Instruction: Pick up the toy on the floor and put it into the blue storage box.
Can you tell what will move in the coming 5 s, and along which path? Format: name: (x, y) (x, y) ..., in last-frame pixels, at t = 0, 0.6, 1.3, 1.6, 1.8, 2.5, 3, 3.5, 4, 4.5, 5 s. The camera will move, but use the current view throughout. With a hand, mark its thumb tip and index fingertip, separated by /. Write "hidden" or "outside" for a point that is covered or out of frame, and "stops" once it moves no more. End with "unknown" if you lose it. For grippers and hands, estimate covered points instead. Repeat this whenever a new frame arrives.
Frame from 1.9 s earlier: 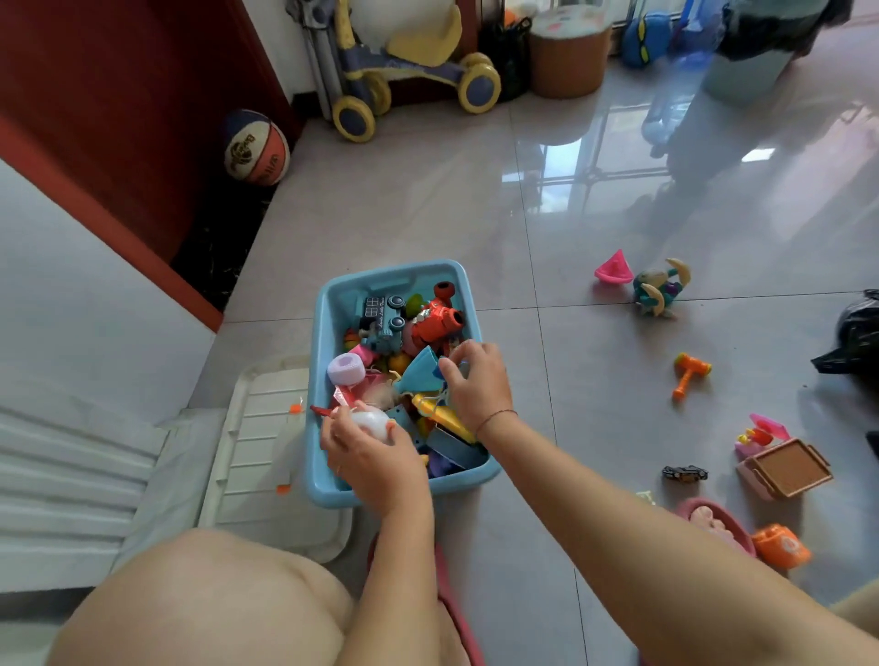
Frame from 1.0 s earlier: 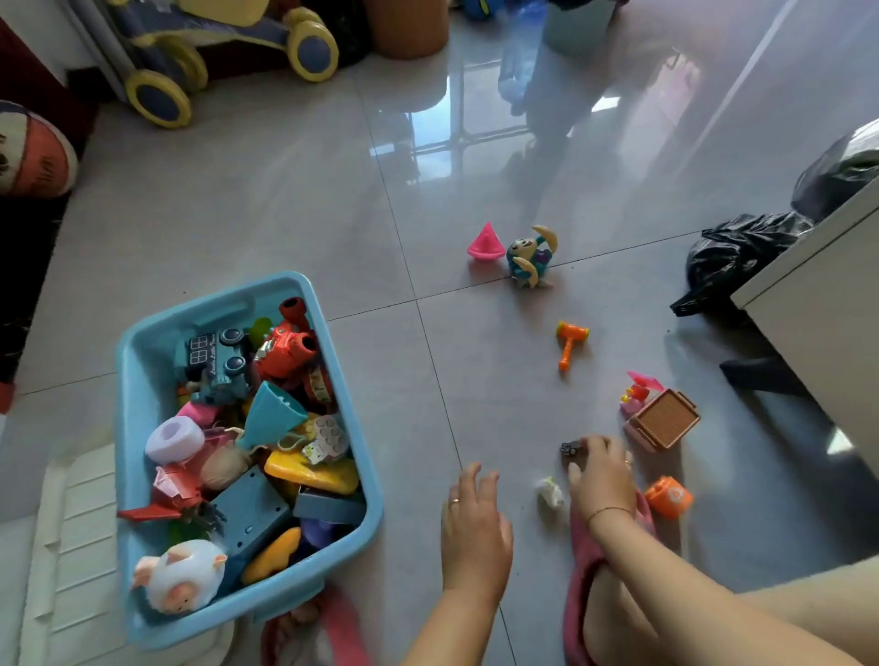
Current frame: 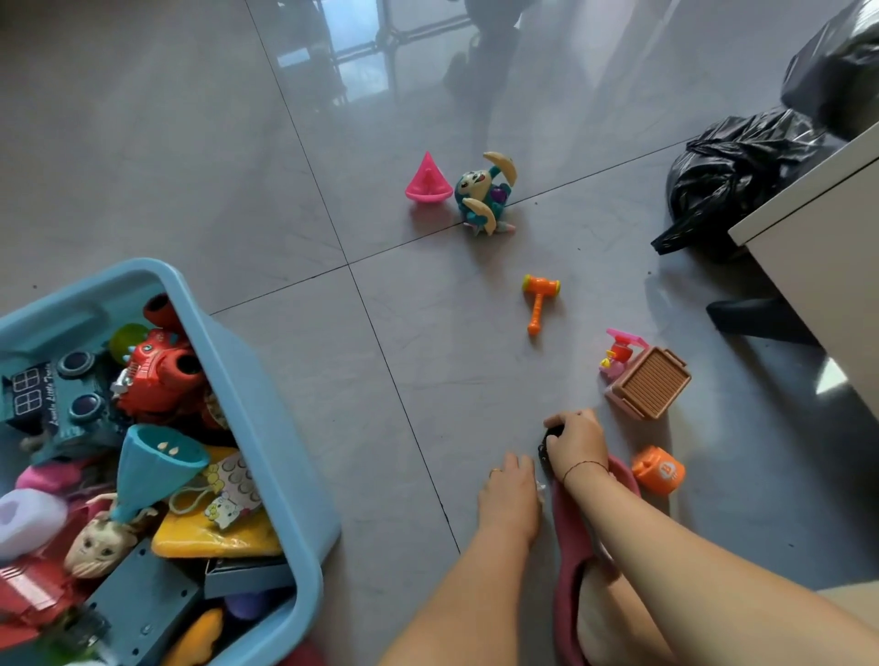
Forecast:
small black toy car: (549, 445) (415, 435) hidden hidden hidden hidden hidden hidden hidden hidden hidden
tiny white and yellow toy: hidden (347, 407) (74, 511) (74, 511) (74, 511) hidden hidden hidden hidden hidden hidden
brown and pink toy basket: (650, 383) (650, 383) (650, 383) (650, 383) (650, 383) (650, 383) (667, 379) (616, 373) (59, 585) (104, 601) (104, 538)
orange toy cup: (658, 471) (658, 471) (658, 471) (658, 471) (658, 471) (658, 471) (641, 459) (657, 446) (274, 493) (223, 626) (216, 593)
left hand: (531, 482)/(523, 470) (346, 448)/(320, 424) (385, 581)/(319, 514) (510, 575)/(446, 507) (545, 546)/(478, 484) (667, 411)/(646, 354) (661, 410)/(657, 344) (617, 408)/(594, 331) (162, 580)/outside (174, 601)/(62, 581) (117, 533)/(66, 507)
right hand: (560, 434)/(547, 424) (416, 415)/(438, 380) (546, 589)/(558, 527) (650, 568)/(668, 522) (675, 534)/(710, 492) (640, 456)/(674, 439) (629, 460)/(648, 445) (640, 448)/(652, 438) (232, 510)/(251, 447) (230, 640)/(200, 596) (199, 630)/(230, 584)

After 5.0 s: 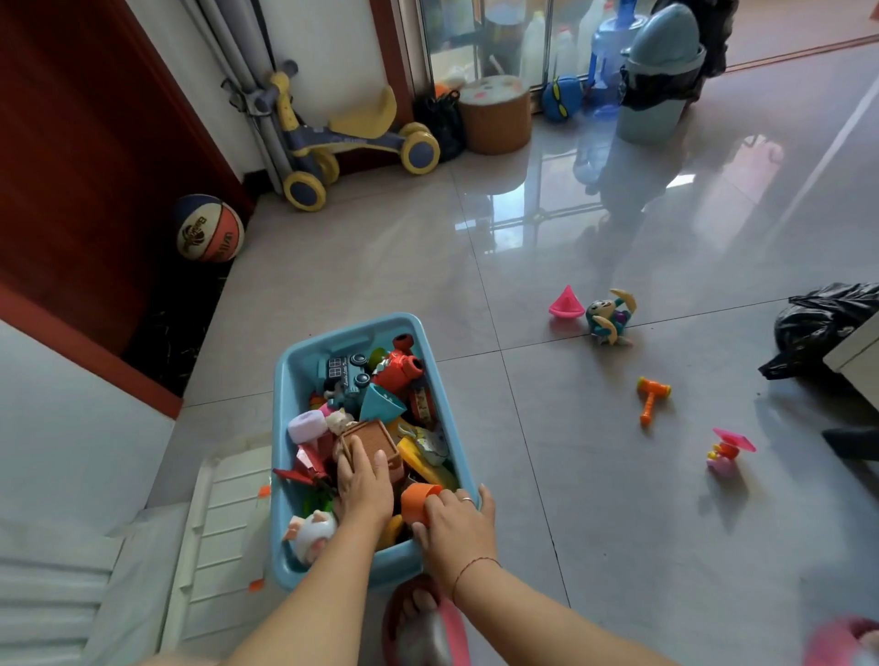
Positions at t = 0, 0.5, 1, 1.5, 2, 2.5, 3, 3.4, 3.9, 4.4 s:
orange toy hammer: (651, 397) (651, 397) (651, 397) (651, 397) (651, 397) (652, 391) (605, 398) (386, 377) (275, 386) (307, 385)
small toy with pink propeller: (727, 450) (727, 450) (727, 450) (727, 450) (727, 450) (693, 461) (672, 488) (492, 410) (415, 394) (418, 401)
left hand: (378, 450)/(351, 432) (363, 487)/(334, 468) (357, 479)/(322, 477) (436, 386)/(402, 358) (643, 402)/(623, 381) (655, 410)/(642, 401) (606, 419)/(606, 417) (418, 397)/(415, 404) (311, 412)/(288, 425) (273, 390)/(296, 407)
right hand: (417, 509)/(428, 500) (428, 503)/(438, 487) (428, 572)/(432, 535) (533, 458)/(547, 419) (702, 448)/(744, 426) (677, 480)/(682, 430) (621, 449)/(630, 424) (473, 420)/(485, 374) (418, 405)/(412, 340) (422, 417)/(420, 366)

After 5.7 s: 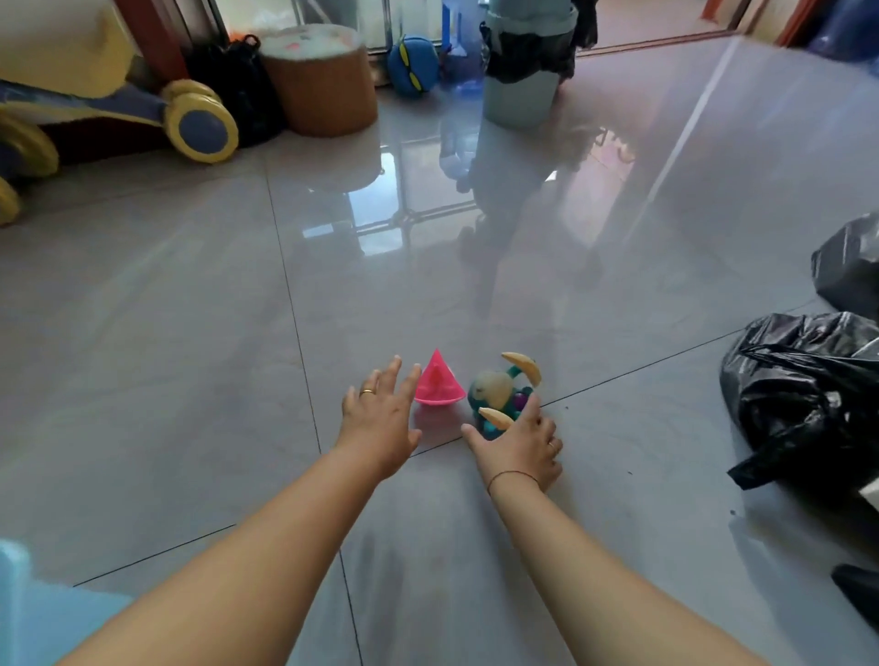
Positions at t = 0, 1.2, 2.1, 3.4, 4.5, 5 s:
pink triangular toy: (437, 382) (339, 604) outside outside outside outside
teal and cream animal toy: (503, 398) (420, 620) outside hidden hidden hidden
left hand: (421, 421)/(412, 356) (361, 639)/(357, 631) outside unknown
right hand: (465, 422)/(538, 396) (529, 619)/(522, 638) outside/(371, 642) unknown

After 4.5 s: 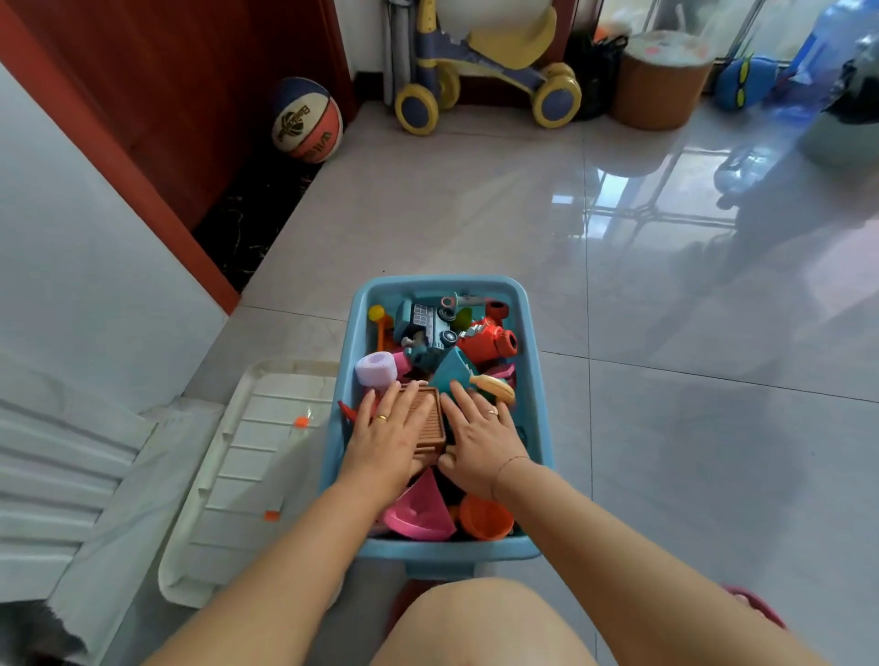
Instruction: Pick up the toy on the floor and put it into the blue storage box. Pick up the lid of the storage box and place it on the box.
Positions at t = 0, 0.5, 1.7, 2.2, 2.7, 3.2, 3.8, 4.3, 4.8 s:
blue storage box: (439, 419) (439, 419) (439, 419) (439, 419) (439, 419) (514, 411) (592, 423) stops
white lid with orange handle: (261, 474) (261, 474) (261, 474) (261, 474) (261, 474) (261, 474) (261, 474) (284, 480) (284, 451)
left hand: (428, 457)/(426, 394) (430, 425)/(421, 360) (460, 349)/(450, 308) (390, 359)/(357, 326) (303, 398)/(319, 407) (418, 392)/(405, 370) (359, 411)/(339, 401) (220, 496)/(200, 499) (196, 457)/(191, 467)
right hand: (440, 446)/(437, 386) (447, 461)/(446, 409) (470, 351)/(475, 311) (486, 374)/(496, 332) (417, 413)/(428, 368) (606, 411)/(614, 368) (479, 395)/(484, 354) (343, 526)/(345, 496) (330, 447)/(356, 421)

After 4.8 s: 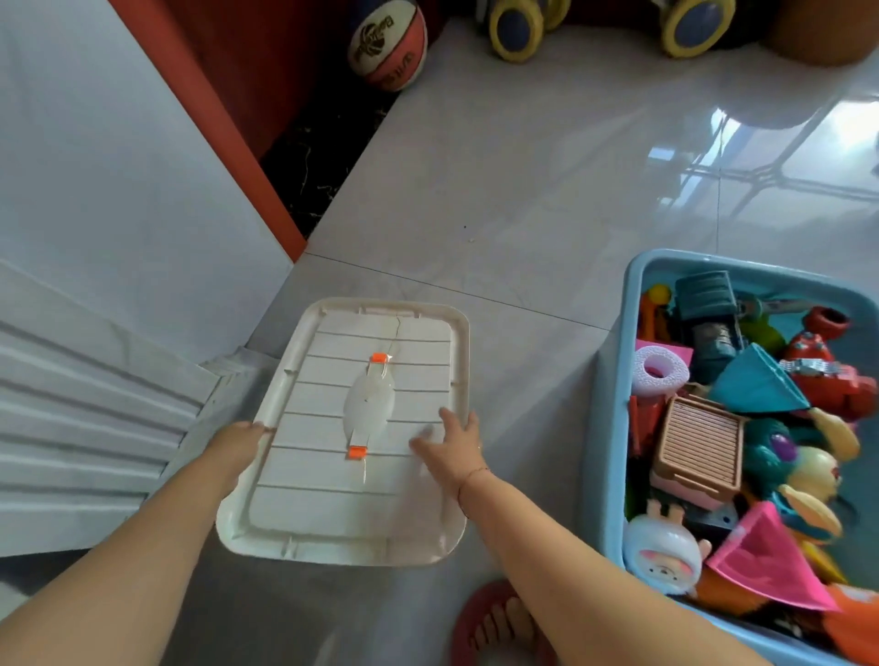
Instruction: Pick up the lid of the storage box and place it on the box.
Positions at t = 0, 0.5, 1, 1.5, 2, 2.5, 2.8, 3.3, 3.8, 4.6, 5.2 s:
blue storage box: (749, 453) (749, 453) (749, 453) (749, 453) (706, 513) (707, 518) (691, 477) (694, 516) (697, 523) (701, 549) (720, 564)
white lid with orange handle: (357, 428) (536, 440) outside (851, 501) (832, 553) (833, 556) (807, 497) (827, 562) (827, 578) (835, 582) (848, 604)
left hand: (263, 422)/(256, 428) (531, 291)/(492, 286) (765, 459)/(660, 404) (687, 556)/(649, 574) (583, 467)/(509, 491) (572, 486)/(516, 524) (572, 425)/(513, 444) (592, 431)/(517, 452) (582, 454)/(524, 457) (573, 439)/(522, 440) (567, 477)/(508, 523)
right hand: (412, 434)/(438, 404) (541, 224)/(514, 245) outside outside (808, 613)/(765, 620) outside outside outside outside outside outside

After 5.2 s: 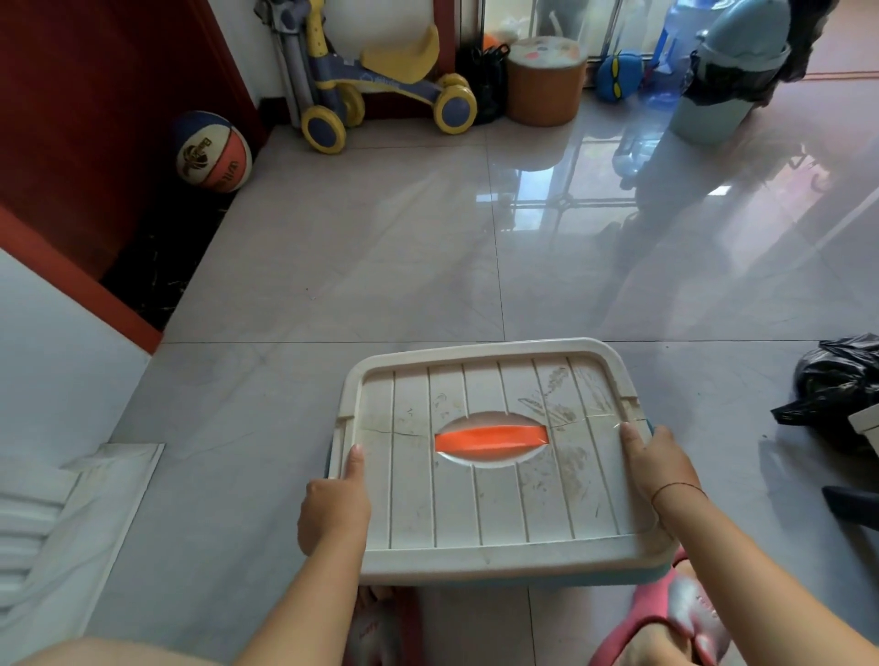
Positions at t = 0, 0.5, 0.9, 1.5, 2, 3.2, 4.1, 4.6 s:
white lid with orange handle: (494, 457) (489, 469) (491, 465) (496, 472) (498, 479) stops
left hand: (352, 446)/(329, 499) (348, 468)/(332, 503) (339, 446)/(332, 499) (350, 463)/(336, 489) (356, 454)/(306, 481) (352, 447)/(341, 475) (362, 440)/(345, 414) (355, 442)/(333, 419)
right hand: (624, 421)/(647, 433) (631, 438)/(658, 457) (624, 438)/(629, 470) (653, 477)/(672, 489) (647, 462)/(687, 472) (628, 439)/(631, 452) (641, 438)/(656, 454) (636, 438)/(653, 454)

